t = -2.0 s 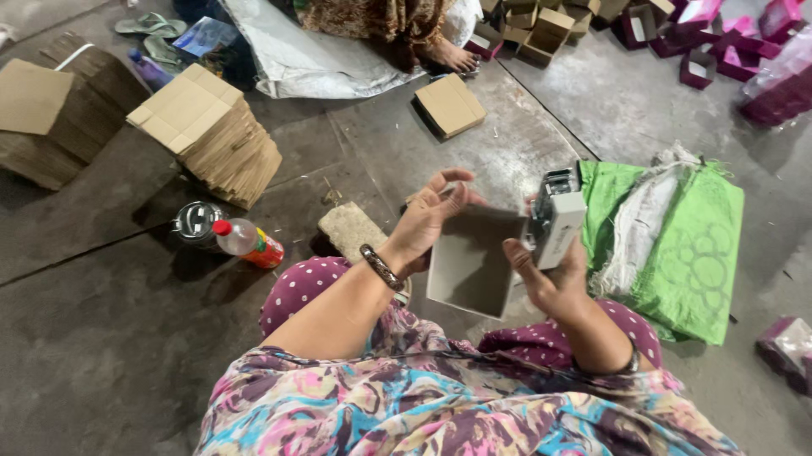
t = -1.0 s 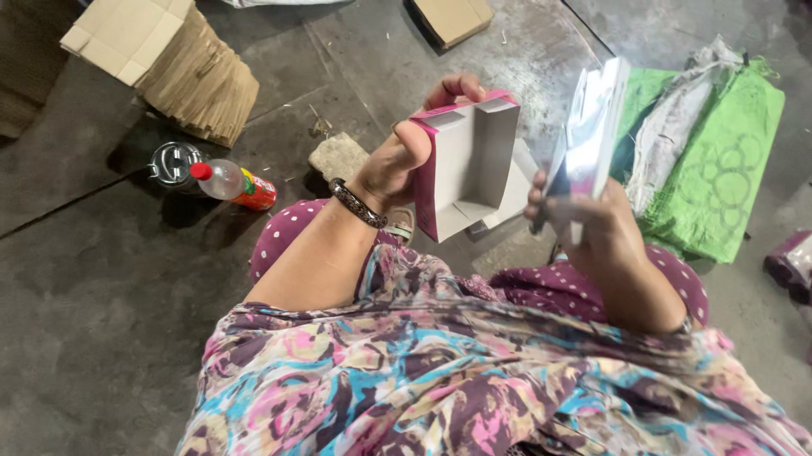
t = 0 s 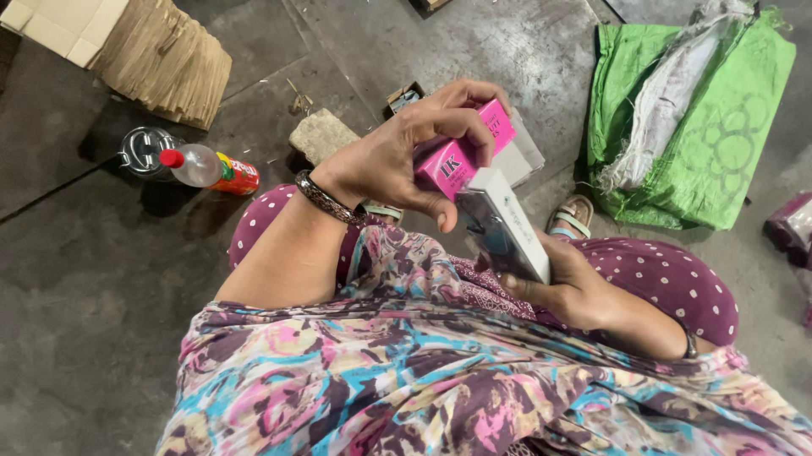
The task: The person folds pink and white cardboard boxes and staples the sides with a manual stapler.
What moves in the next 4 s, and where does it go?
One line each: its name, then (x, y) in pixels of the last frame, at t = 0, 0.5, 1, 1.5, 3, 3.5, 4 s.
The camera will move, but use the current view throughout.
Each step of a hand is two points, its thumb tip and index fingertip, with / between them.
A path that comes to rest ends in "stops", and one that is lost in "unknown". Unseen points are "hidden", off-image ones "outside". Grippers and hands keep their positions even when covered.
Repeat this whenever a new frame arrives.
metal plier stapler: (502, 228) (483, 228) (511, 197) (497, 195) (642, 225) (733, 206) (724, 188)
pink and white cardboard box: (464, 152) (454, 154) (447, 148) (444, 157) outside hidden hidden
left hand: (449, 240)/(472, 166) (433, 242)/(453, 164) (423, 229)/(445, 156) (440, 242)/(466, 133) (609, 38)/outside (525, 137)/(524, 75) (498, 166)/(508, 113)
right hand: (504, 283)/(487, 244) (489, 287)/(476, 254) (504, 257)/(489, 235) (486, 251)/(491, 230) (616, 291)/(583, 257) (654, 258)/(660, 202) (662, 231)/(652, 195)

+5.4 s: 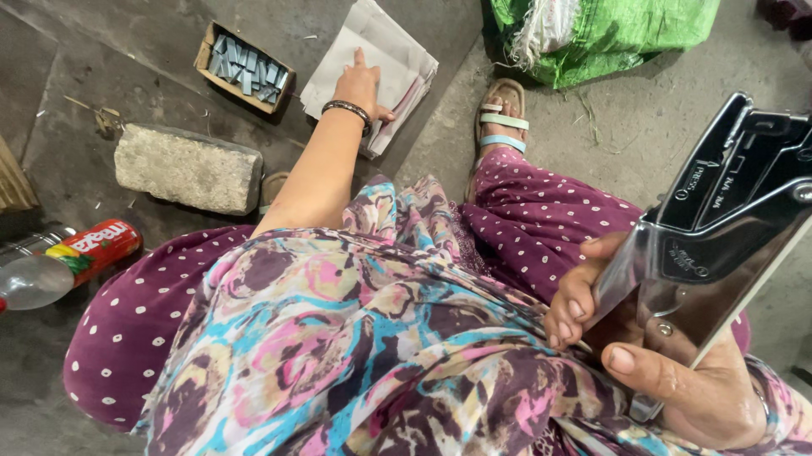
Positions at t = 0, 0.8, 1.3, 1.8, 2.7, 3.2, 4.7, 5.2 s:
metal plier stapler: (704, 241) (710, 239) (728, 224) (691, 131) (648, 91) (497, 93) (409, 337) (459, 272)
pink and white cardboard box: (370, 73) (368, 74) (362, 65) (362, 237) hidden outside outside (409, 401)
left hand: (389, 123)/(373, 81) (381, 115)/(376, 101) (357, 82)/(352, 63) (362, 111)/(345, 62) (374, 413)/(217, 172) (191, 342)/(199, 224) (283, 256)/(296, 226) (378, 185)/(400, 137)
right hand: (614, 356)/(590, 251) (613, 350)/(588, 247) (605, 363)/(580, 244) (551, 246)/(567, 175) (520, 266)/(500, 231) (501, 259)/(477, 222) (418, 381)/(456, 339) (476, 311)/(536, 282)

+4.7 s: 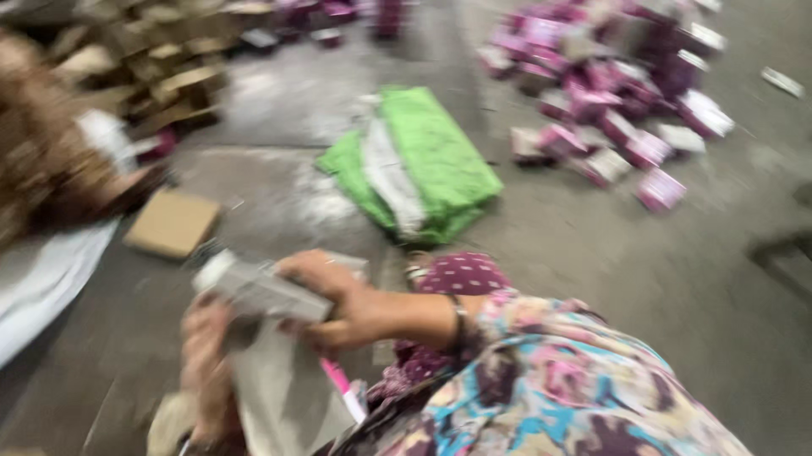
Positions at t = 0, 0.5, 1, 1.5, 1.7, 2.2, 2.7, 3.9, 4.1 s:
metal plier stapler: (260, 288) (277, 259) (321, 204) (306, 306) (305, 329) (305, 349) (314, 371) (293, 334) (286, 323)
pink and white cardboard box: (285, 380) (281, 349) (269, 316) (126, 367) (125, 367) (159, 372) (182, 378) (163, 394) (159, 377)
left hand: (226, 335)/(228, 313) (277, 284)/(293, 266) (169, 335)/(255, 254) (91, 448)/(127, 350) (118, 450)/(144, 353) (208, 455)/(178, 374) (246, 454)/(203, 382) outside/(173, 359) (204, 440)/(148, 327)
right hand: (290, 328)/(277, 277) (317, 291)/(306, 246) (322, 262)/(326, 235) (343, 361)/(307, 340) (342, 373)/(322, 363) (344, 385)/(314, 375) (340, 404)/(316, 393) (326, 375)/(310, 355) (323, 364)/(309, 353)

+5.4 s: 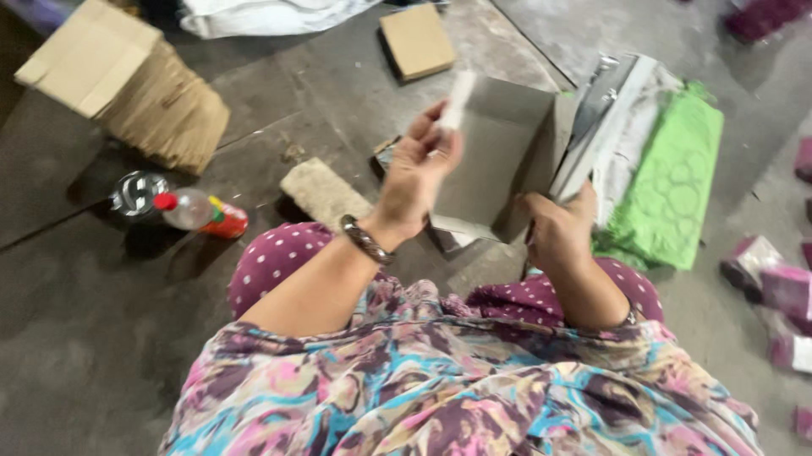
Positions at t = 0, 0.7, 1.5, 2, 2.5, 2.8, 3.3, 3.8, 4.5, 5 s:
metal plier stapler: (599, 124) (554, 147) (582, 163) (546, 159) (560, 152) (566, 152) (559, 154) (500, 255) (478, 261) (489, 241)
pink and white cardboard box: (499, 158) (474, 199) (472, 219) (475, 239) (479, 239) (489, 233) (454, 200) (433, 180) (444, 194) (414, 173)
left hand: (458, 135)/(461, 98) (432, 136)/(426, 183) (457, 156)/(483, 151) (461, 156)/(485, 155) (458, 165)/(491, 161) (436, 174)/(524, 174) (407, 181)/(462, 156) (400, 216)/(443, 170) (433, 266)/(456, 205) (385, 232)/(416, 174)
right hand: (528, 197)/(533, 168) (507, 225)/(519, 175) (509, 214)/(525, 173) (498, 212)/(543, 168) (531, 211)/(544, 169) (526, 185)/(558, 159) (532, 194)/(527, 177) (499, 309)/(485, 284) (474, 316)/(467, 286) (483, 295)/(470, 275)

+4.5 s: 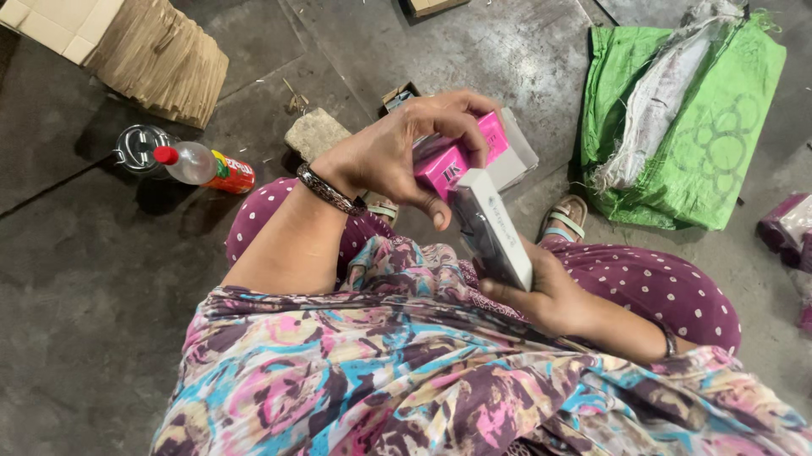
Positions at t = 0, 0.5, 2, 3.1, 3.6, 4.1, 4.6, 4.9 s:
metal plier stapler: (491, 231) (504, 209) (573, 176) (644, 269) (620, 255) (635, 208) (661, 179) (675, 149)
pink and white cardboard box: (459, 157) (426, 133) (428, 128) hidden hidden hidden hidden hidden
pink and white cardboard box: (511, 155) (511, 155) (511, 155) (511, 155) (511, 155) outside (535, 17) outside
left hand: (444, 237)/(472, 170) (392, 200)/(428, 134) (426, 206)/(445, 75) (727, 56)/outside (483, 203)/(481, 160) (480, 169)/(473, 134) (464, 154)/(461, 139) (464, 104)/(460, 101)
right hand: (485, 288)/(479, 256) (495, 266)/(483, 245) (549, 246)/(531, 206) (619, 334)/(597, 291) (592, 305)/(581, 260) (584, 263)/(580, 222) (592, 233)/(590, 195) (622, 197)/(618, 160)

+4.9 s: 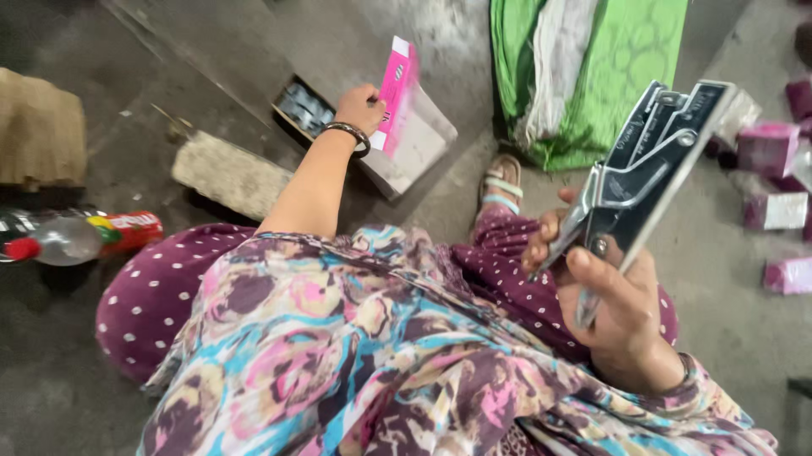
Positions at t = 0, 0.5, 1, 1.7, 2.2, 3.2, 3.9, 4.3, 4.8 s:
metal plier stapler: (634, 184) (634, 108) (554, 68) (485, 136) (571, 90) (555, 143) (480, 211) (505, 267) (462, 306)
pink and white cardboard box: (395, 96) (500, 170) (416, 205) (426, 228) (462, 229) (465, 284) (406, 322) (344, 308) (374, 342)
left hand: (385, 101)/(380, 97) (469, 223)/(480, 176) (387, 223)/(293, 132) (375, 215)/(389, 175) (316, 153)/(376, 211) (425, 192)/(449, 164) (344, 364)/(422, 231) (335, 421)/(354, 256) outside/(401, 310)
right hand: (582, 259)/(567, 192) (510, 176)/(537, 139) (502, 180)/(505, 168) (467, 226)/(460, 189) (514, 195)/(507, 188) (511, 215)/(528, 175) (464, 255)/(500, 208) (498, 346)/(469, 291) (473, 378)/(454, 343)

